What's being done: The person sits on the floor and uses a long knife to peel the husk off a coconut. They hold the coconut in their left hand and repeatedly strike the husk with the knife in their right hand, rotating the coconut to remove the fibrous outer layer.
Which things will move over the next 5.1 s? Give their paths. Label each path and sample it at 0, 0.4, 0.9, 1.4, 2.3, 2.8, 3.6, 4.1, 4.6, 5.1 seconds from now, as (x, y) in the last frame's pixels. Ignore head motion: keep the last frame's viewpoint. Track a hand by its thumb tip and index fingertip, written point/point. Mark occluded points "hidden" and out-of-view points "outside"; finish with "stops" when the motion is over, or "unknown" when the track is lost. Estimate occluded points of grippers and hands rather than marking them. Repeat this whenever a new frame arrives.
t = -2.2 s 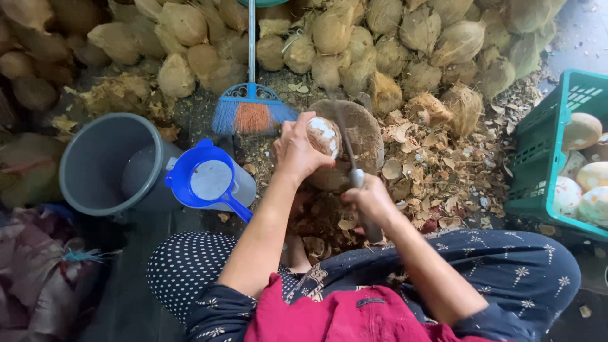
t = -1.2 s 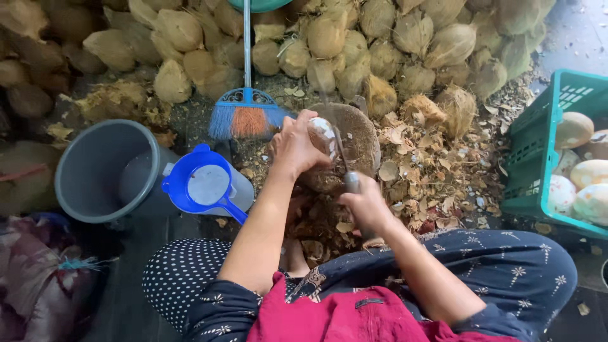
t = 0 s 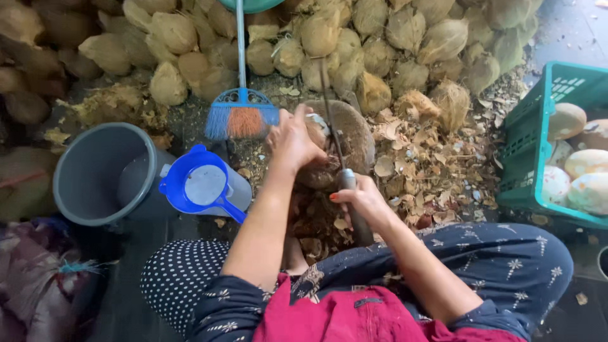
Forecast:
partly shelled coconut: (313, 133) (307, 133) (311, 142) (311, 143) (303, 153) (296, 151) (308, 151) (306, 149) (303, 157) (306, 156)
long curved knife: (341, 157) (384, 116) (337, 155) (338, 159) (347, 175) (345, 171) (348, 147) (338, 163) (344, 170) (336, 167)
left hand: (323, 162)/(308, 113) (325, 149)/(295, 110) (330, 168)/(304, 119) (329, 167)/(302, 120) (324, 166)/(285, 128) (317, 151)/(271, 137) (326, 174)/(299, 126) (325, 173)/(301, 123) (310, 190)/(266, 122) (324, 183)/(286, 135)
right hand: (330, 197)/(339, 194) (345, 193)/(358, 191) (327, 199)/(334, 199) (331, 200)/(338, 200) (343, 208)/(343, 209) (342, 215)/(344, 206) (340, 198)/(349, 186) (337, 219)/(341, 211) (341, 216)/(346, 210) (334, 216)/(334, 200)

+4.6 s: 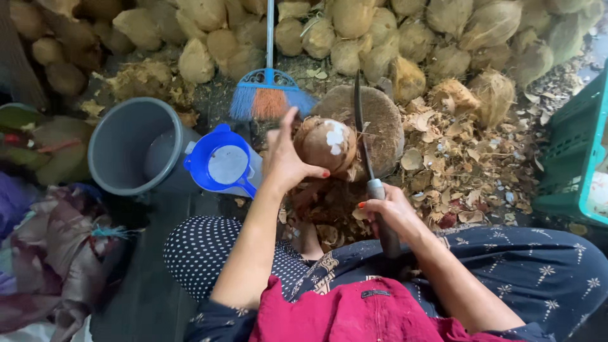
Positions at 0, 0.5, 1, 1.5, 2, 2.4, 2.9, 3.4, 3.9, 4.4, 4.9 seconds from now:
partly shelled coconut: (326, 145) (328, 144) (329, 148) (330, 152) (324, 148) (312, 145) (291, 132) (339, 144) (332, 137) (328, 137) (323, 136)
long curved knife: (367, 161) (359, 157) (357, 160) (360, 160) (359, 154) (401, 152) (361, 166) (368, 161) (364, 158) (367, 153) (368, 150)
left hand: (330, 179)/(291, 107) (346, 173)/(310, 121) (350, 174)/(322, 130) (349, 175)/(329, 136) (344, 170)/(309, 131) (328, 169)/(297, 121) (301, 139)/(269, 123) (352, 175)/(335, 117) (342, 171)/(319, 114) (334, 170)/(316, 114) (343, 161)/(309, 113)
right hand: (360, 208)/(366, 203) (352, 207)/(354, 191) (353, 204)/(355, 194) (349, 203)/(356, 200) (352, 201)/(360, 193) (390, 183)/(395, 172) (345, 211)/(351, 201) (356, 207)/(362, 200) (354, 201)/(359, 194) (357, 197)/(363, 189) (355, 197)/(362, 195)

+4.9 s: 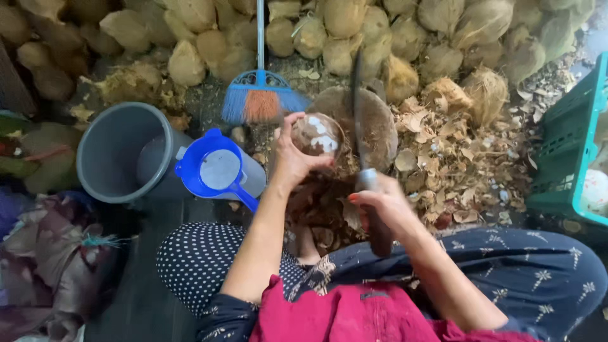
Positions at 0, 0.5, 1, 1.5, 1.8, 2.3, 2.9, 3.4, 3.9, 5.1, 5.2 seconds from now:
partly shelled coconut: (316, 138) (320, 143) (328, 138) (330, 139) (331, 141) (335, 145) (330, 145) (333, 144) (333, 147) (328, 143) (331, 140)
long curved knife: (362, 152) (365, 145) (365, 151) (354, 148) (356, 150) (372, 145) (350, 141) (353, 147) (356, 150) (355, 151) (343, 145)
left hand: (336, 163)/(302, 115) (337, 172)/(309, 117) (348, 166)/(315, 116) (354, 167)/(322, 122) (356, 165)/(327, 124) (352, 170)/(331, 127) (342, 171)/(325, 120) (340, 175)/(328, 116) (341, 173)/(323, 123) (352, 166)/(323, 117) (353, 163)/(319, 116)
right hand: (349, 200)/(357, 197) (352, 200)/(359, 191) (354, 203)/(361, 192) (352, 205)/(356, 191) (357, 199)/(361, 189) (357, 198)/(372, 193) (352, 192)/(361, 182) (349, 194)/(359, 187) (351, 199)/(365, 196) (351, 204)/(358, 194) (349, 196)/(362, 191)

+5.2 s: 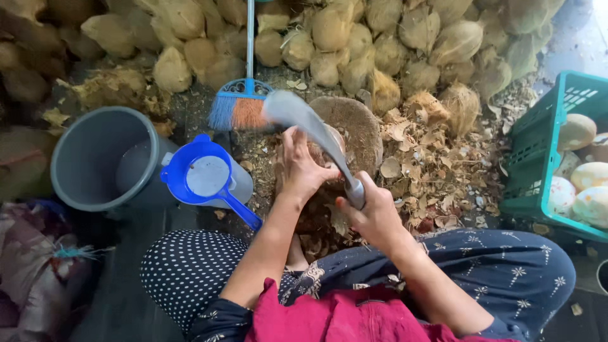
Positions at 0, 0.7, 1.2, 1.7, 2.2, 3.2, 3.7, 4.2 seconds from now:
partly shelled coconut: (321, 147) (319, 152) (319, 156) (320, 154) (319, 137) (316, 127) stops
long curved knife: (333, 152) (342, 153) (329, 151) (346, 161) (370, 152) (361, 172) (376, 131) (350, 154)
left hand: (342, 169)/(310, 124) (334, 180)/(316, 130) (336, 179)/(315, 137) (335, 182)/(317, 139) (330, 167)/(313, 115) (327, 149)/(313, 105) (329, 152)/(316, 106) (330, 155)/(319, 106)
right hand: (339, 201)/(351, 197) (337, 199)/(343, 190) (336, 206)/(347, 197) (336, 202)/(345, 196) (360, 211)/(364, 201) (335, 185)/(346, 190) (351, 186)/(362, 181) (341, 194)/(346, 193)

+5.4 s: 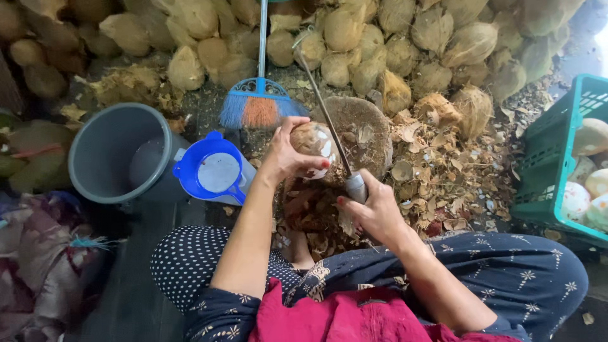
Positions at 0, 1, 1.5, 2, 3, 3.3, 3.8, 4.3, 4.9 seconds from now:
partly shelled coconut: (313, 149) (318, 147) (319, 148) (311, 134) (306, 136) (309, 135) (317, 136) (312, 138) (326, 152)
long curved knife: (339, 147) (346, 155) (347, 161) (352, 152) (345, 152) (353, 162) (353, 160) (388, 121) (364, 152)
left hand: (325, 165)/(301, 119) (331, 165)/(321, 122) (333, 165)/(323, 122) (322, 131)/(310, 115) (320, 138)/(314, 119) (320, 132)/(311, 118) (333, 130)/(318, 117) (326, 125)/(312, 117) (344, 180)/(318, 125)
right hand: (341, 201)/(350, 192) (343, 198)/(347, 196) (341, 201)/(345, 200) (345, 206)/(351, 199) (340, 194)/(342, 191) (350, 202)/(351, 197) (343, 191)/(346, 188) (367, 185)/(371, 178) (355, 203)/(357, 191)

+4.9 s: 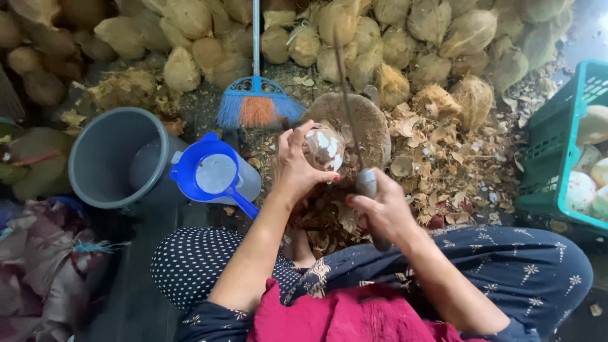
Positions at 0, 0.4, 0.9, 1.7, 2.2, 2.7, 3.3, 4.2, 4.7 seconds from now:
partly shelled coconut: (320, 149) (319, 157) (315, 162) (317, 160) (308, 155) (315, 145) (317, 141) (316, 145) (324, 141)
long curved knife: (358, 147) (349, 164) (357, 172) (365, 149) (357, 172) (351, 172) (343, 155) (358, 172) (355, 153)
left hand: (340, 176)/(312, 121) (337, 180)/(315, 136) (329, 181)/(312, 152) (327, 180)/(318, 156) (328, 177)/(292, 141) (339, 166)/(300, 122) (336, 164)/(310, 121) (340, 171)/(305, 119) (338, 166)/(331, 124)
right hand: (351, 200)/(353, 187) (349, 206)/(349, 199) (348, 212)/(353, 206) (340, 224)/(352, 210) (354, 211)/(357, 203) (348, 209)/(352, 202) (337, 200)/(342, 192) (351, 206)/(357, 202) (350, 191)/(354, 189)

